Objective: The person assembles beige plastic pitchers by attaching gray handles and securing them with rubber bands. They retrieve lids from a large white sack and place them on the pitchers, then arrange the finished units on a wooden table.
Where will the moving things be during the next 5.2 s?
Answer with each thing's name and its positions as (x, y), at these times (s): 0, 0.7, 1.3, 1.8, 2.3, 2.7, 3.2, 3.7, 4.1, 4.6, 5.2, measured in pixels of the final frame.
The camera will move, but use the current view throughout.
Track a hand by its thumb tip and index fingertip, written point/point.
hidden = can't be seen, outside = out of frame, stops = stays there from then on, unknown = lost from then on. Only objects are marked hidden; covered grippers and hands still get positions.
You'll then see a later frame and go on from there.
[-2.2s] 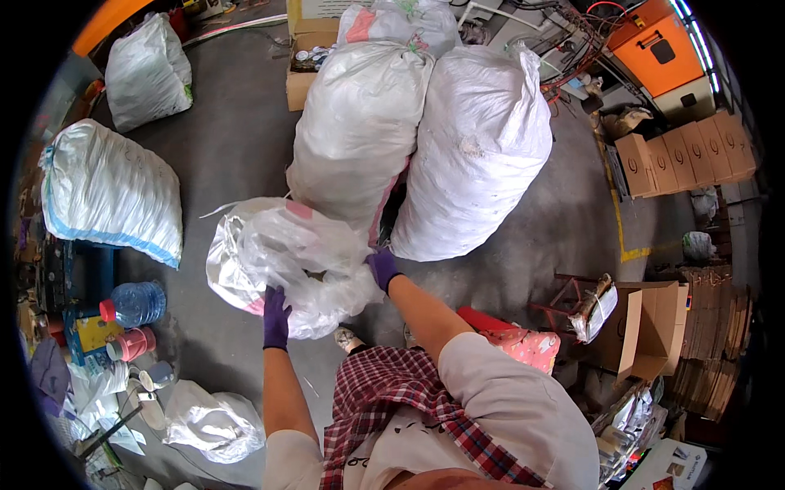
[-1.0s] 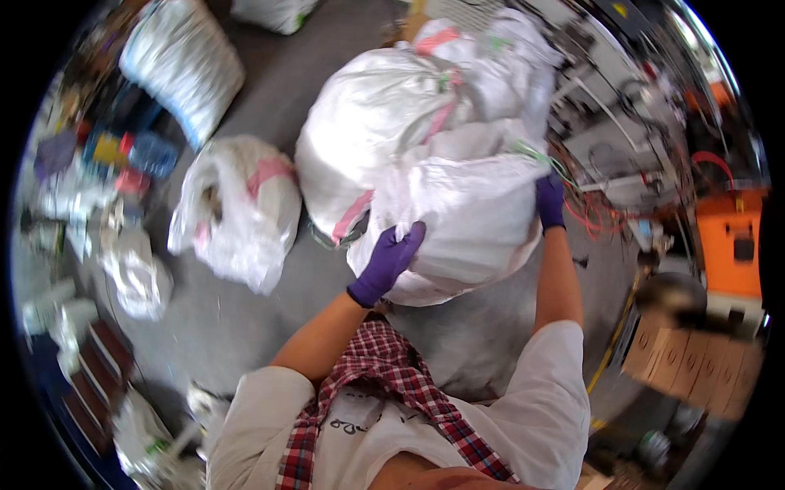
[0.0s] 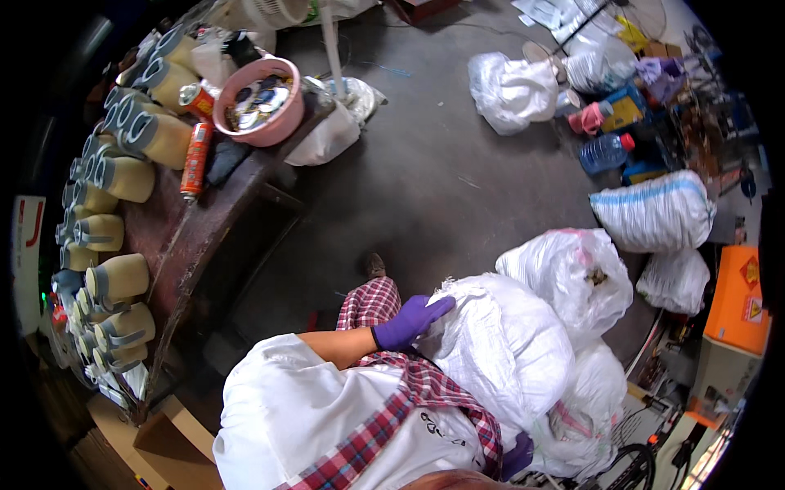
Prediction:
large white woven sack of lids: (500, 349) (398, 125) (416, 118) (397, 111) (401, 119) (390, 110) (385, 111) stops
left hand: (467, 319)/(468, 318) (347, 96)/(347, 94) (389, 97)/(386, 90) (350, 151)/(357, 139) (375, 118)/(376, 108) (347, 125)/(350, 112) (349, 105)/(356, 93) (354, 128)/(354, 117) (362, 130)/(360, 122) (358, 129)/(358, 115) (354, 130)/(353, 118)
right hand: (527, 428)/(534, 421) (492, 137)/(482, 131) (523, 81)/(520, 63) (403, 173)/(401, 163) (359, 144)/(343, 126) (361, 113)/(368, 105) (371, 113)/(381, 109) (373, 117)/(372, 110) (387, 105)/(393, 105) (378, 110)/(374, 102) (391, 99)/(396, 98)

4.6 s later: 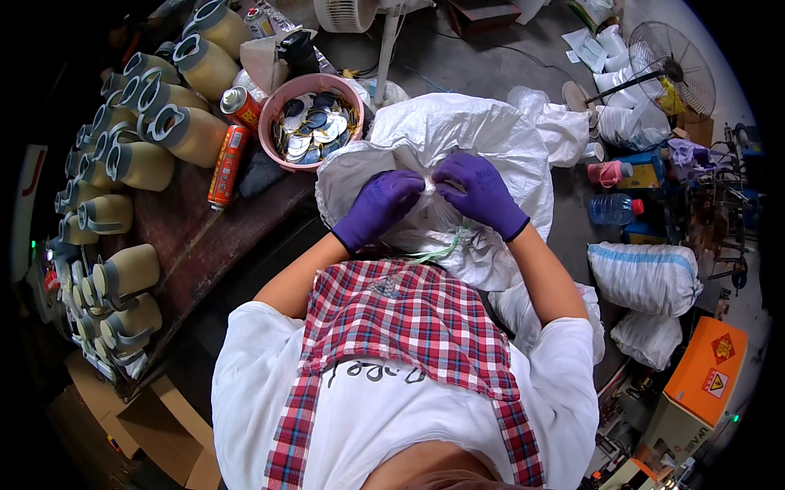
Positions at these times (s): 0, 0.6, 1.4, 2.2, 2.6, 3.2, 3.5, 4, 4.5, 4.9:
large white woven sack of lids: (442, 178) (442, 180) (450, 174) stops
right hand: (442, 186)/(440, 176) (458, 180)/(462, 179) (481, 160)/(486, 161) (450, 191)/(451, 182) (443, 200)/(448, 194) (444, 194)/(448, 186) (444, 185)/(448, 182) (445, 189)/(449, 183) (442, 189)/(446, 186) (452, 185)/(452, 180)

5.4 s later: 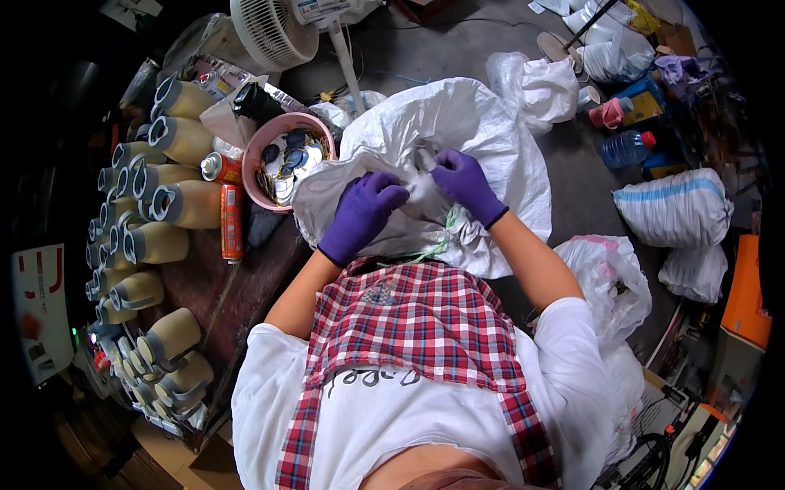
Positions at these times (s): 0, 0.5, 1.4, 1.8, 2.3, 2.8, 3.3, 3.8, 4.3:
large white woven sack of lids: (432, 169) (420, 179) (431, 194) (423, 203) (432, 199) (433, 211) (438, 198) (450, 203) (461, 185)
left hand: (398, 201)/(402, 192) (359, 157)/(358, 142) (459, 251)/(473, 233) (466, 300)/(470, 294) (434, 266)/(437, 253) (428, 303)/(435, 291) (398, 293)/(407, 278) (420, 247)/(428, 236) (405, 192)/(407, 172)
right hand: (429, 170)/(430, 169) (545, 197)/(537, 168) (593, 226)/(591, 201) (491, 304)/(479, 298) (510, 249)/(496, 241) (520, 261)/(508, 247) (492, 246)/(497, 234) (486, 286)/(470, 279) (543, 216)/(539, 215)

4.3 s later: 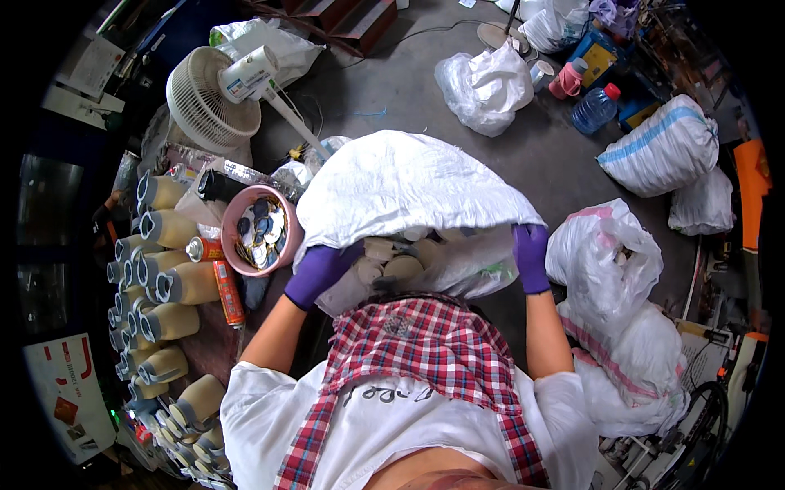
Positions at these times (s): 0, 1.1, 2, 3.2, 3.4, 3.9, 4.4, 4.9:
large white woven sack of lids: (417, 214) (428, 192) (426, 181) (409, 195) (400, 200) (382, 158) (431, 201) (426, 205)
left hand: (361, 238)/(359, 218) (343, 150)/(354, 125) (358, 246)/(361, 247) (359, 229)/(359, 227) (354, 254)/(353, 246) (386, 143)/(396, 100) (472, 143)/(464, 140) (463, 133)/(464, 133)
right hand: (514, 217)/(510, 217) (530, 202)/(515, 199) (505, 249)/(502, 231) (372, 123)/(379, 130) (371, 117)/(367, 126) (425, 204)/(424, 157) (535, 216)/(538, 209) (507, 238)/(519, 219)

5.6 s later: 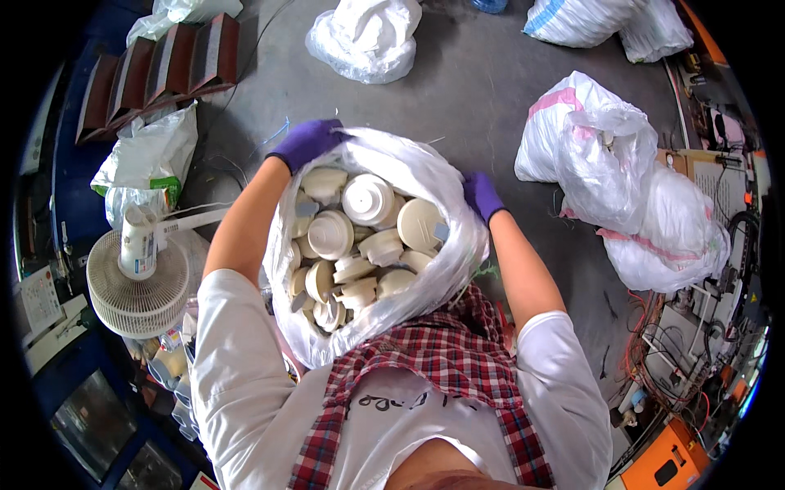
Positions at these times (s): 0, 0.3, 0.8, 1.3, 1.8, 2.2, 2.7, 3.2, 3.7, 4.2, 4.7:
large white woven sack of lids: (370, 243) (379, 239) (356, 246) (353, 282) (353, 282) (356, 265) (356, 199) (355, 188) (338, 248) stops
round beige lid with gray tab: hidden hidden hidden hidden (315, 191) (345, 159) (335, 133) (343, 133) (321, 256) (478, 165) (477, 168)
left hand: (348, 132)/(346, 124) (357, 137)/(355, 132) (269, 238)/(266, 218) (346, 382)/(335, 374) (369, 354)/(358, 340) (377, 297)/(372, 287) (368, 266)/(350, 267) (344, 259)/(331, 261) (334, 335)/(303, 332) (410, 328)/(408, 317) (365, 369)/(351, 364)
right hand: (466, 187)/(460, 180) (463, 197)/(460, 192) (530, 184)/(526, 170) (347, 245)/(310, 224) (328, 202)/(300, 174) (361, 172)/(334, 140) (345, 145)/(323, 114) (345, 148)/(335, 113) (330, 258)/(302, 226) (495, 157)/(472, 153) (506, 172)/(462, 152)

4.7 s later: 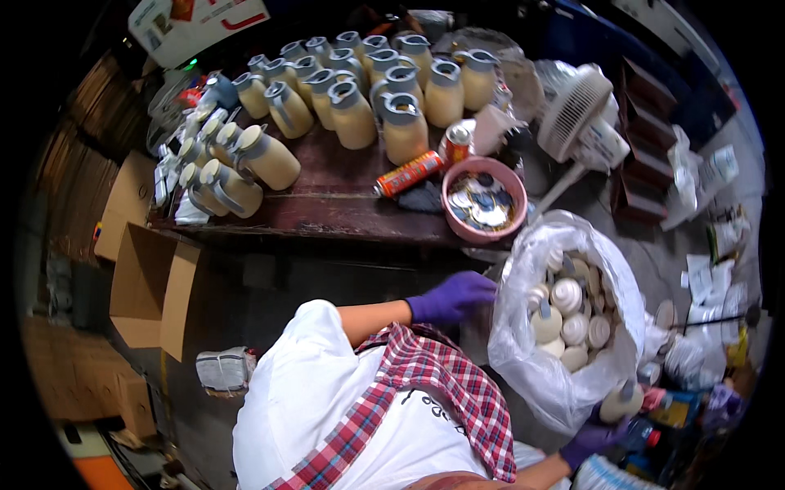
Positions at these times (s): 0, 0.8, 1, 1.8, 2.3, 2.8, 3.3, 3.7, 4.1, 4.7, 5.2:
beige pitcher with gray handle: (404, 129) (353, 143) (353, 163) (346, 193) (324, 202) (307, 197) (297, 214) (279, 206) (290, 213) (312, 209) (298, 220)
round beige lid with gray tab: (621, 402) (451, 266) (396, 226) (336, 172) (319, 162) (330, 167) (359, 210) (301, 193) (308, 195) (342, 199) (335, 199)
orange spray can: (408, 174) (408, 174) (408, 174) (408, 174) (408, 174) (408, 174) (408, 174) (427, 166) (407, 265) hidden hidden
left hand: (474, 303)/(492, 295) (339, 157)/(325, 130) (327, 169)/(311, 146) (344, 207)/(337, 187) (310, 183)/(315, 166) (303, 200)/(308, 180) (317, 226)/(320, 205) (278, 229)/(273, 215) (282, 228)/(278, 214) (301, 222)/(304, 207) (302, 229)/(306, 218)
right hand: (625, 415)/(625, 394) (387, 272)/(392, 250) (392, 230)/(402, 206) (339, 184)/(320, 162) (314, 167)/(310, 138) (326, 161)/(324, 147) (354, 199)/(356, 193) (406, 179)/(434, 185) (435, 290)/(428, 277) (385, 229)/(391, 213) (342, 190)/(339, 191)

